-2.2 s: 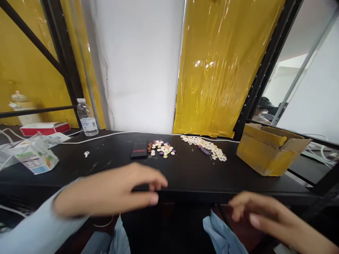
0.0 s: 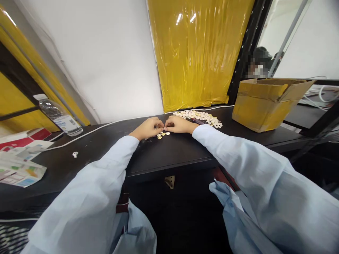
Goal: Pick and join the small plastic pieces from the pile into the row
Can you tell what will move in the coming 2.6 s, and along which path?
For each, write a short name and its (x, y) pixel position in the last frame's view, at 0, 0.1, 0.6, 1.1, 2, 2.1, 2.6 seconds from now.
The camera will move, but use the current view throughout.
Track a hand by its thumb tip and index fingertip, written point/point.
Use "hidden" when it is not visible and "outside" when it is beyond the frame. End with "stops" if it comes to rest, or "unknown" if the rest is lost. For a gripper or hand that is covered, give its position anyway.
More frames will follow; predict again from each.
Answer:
left hand: (163, 129)/(164, 130) (163, 129)/(164, 130) (166, 128)/(165, 126) (174, 131)/(174, 132) (168, 123)/(170, 124) (167, 122)/(170, 122) (165, 122)/(169, 121)
right hand: (165, 130)/(165, 128) (164, 129)/(165, 129) (166, 124)/(168, 127) (177, 123)/(177, 125) (173, 123)/(172, 123) (173, 122)/(170, 122) (173, 122)/(169, 123)

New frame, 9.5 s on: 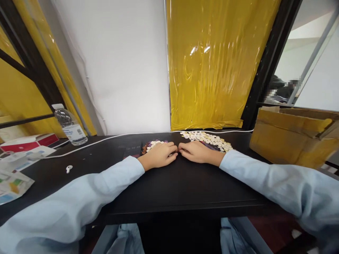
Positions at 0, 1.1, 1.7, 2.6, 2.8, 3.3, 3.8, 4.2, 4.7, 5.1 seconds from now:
left hand: (176, 154)/(175, 154) (176, 152)/(181, 153) (175, 149)/(181, 149) (176, 151)/(181, 143) (175, 151)/(180, 143) (167, 149)/(167, 152) (168, 148)/(174, 147) (172, 149)/(174, 150) (174, 151)/(179, 145) (176, 151)/(181, 144)
right hand: (182, 151)/(182, 153) (186, 152)/(185, 152) (183, 148)/(184, 150) (184, 151)/(182, 149) (187, 149)/(182, 146) (187, 149)/(183, 147) (187, 149)/(182, 147) (186, 150)/(181, 149) (179, 152)/(180, 151) (181, 151)/(180, 152)

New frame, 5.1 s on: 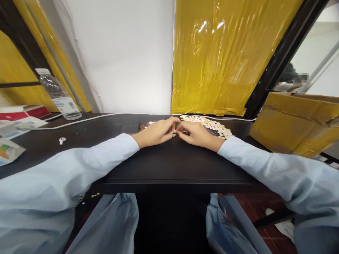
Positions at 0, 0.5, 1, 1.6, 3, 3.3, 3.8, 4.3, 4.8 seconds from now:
small white plastic button: (175, 131) (174, 132) (171, 135) (167, 137) stops
small white plastic button: hidden hidden hidden hidden hidden (175, 130) (175, 132) (166, 134) (166, 134)
left hand: (174, 132)/(180, 125) (175, 133)/(183, 124) (168, 130)/(177, 123) (165, 130)/(166, 130) (169, 128)/(174, 129) (176, 131)/(180, 127) (173, 133)/(180, 128) (161, 127)/(168, 129) (158, 128)/(162, 129)
right hand: (179, 133)/(178, 133) (179, 134)/(181, 136) (184, 133)/(187, 135) (183, 129)/(189, 134) (182, 132)/(180, 132) (178, 132)/(179, 133) (181, 133)/(180, 134) (184, 133)/(184, 132) (183, 131)/(182, 130)

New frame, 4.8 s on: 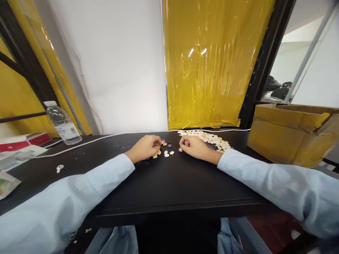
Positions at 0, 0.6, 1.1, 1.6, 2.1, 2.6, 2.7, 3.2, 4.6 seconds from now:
left hand: (157, 147)/(161, 147) (158, 144)/(163, 145) (172, 150)/(178, 145) (175, 152)/(176, 147) (175, 151)/(173, 153) (170, 149)/(169, 153) (169, 148)/(169, 152) (162, 145)/(170, 144) (170, 148)/(172, 144)
right hand: (182, 147)/(181, 147) (182, 146)/(180, 147) (174, 150)/(177, 150) (175, 150)/(176, 151) (173, 149)/(175, 151) (179, 147)/(181, 149) (181, 148)/(181, 149) (182, 147)/(181, 148) (179, 149)/(178, 149)

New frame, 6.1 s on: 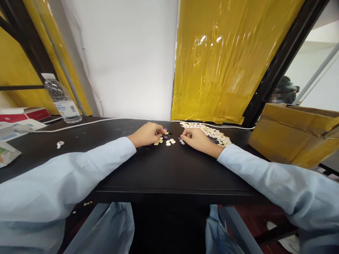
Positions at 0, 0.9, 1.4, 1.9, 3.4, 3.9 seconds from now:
left hand: (160, 136)/(165, 135) (175, 139)/(176, 139) (159, 136)/(165, 136) (165, 136)/(165, 139) (163, 142)/(166, 142) (177, 139)/(178, 138)

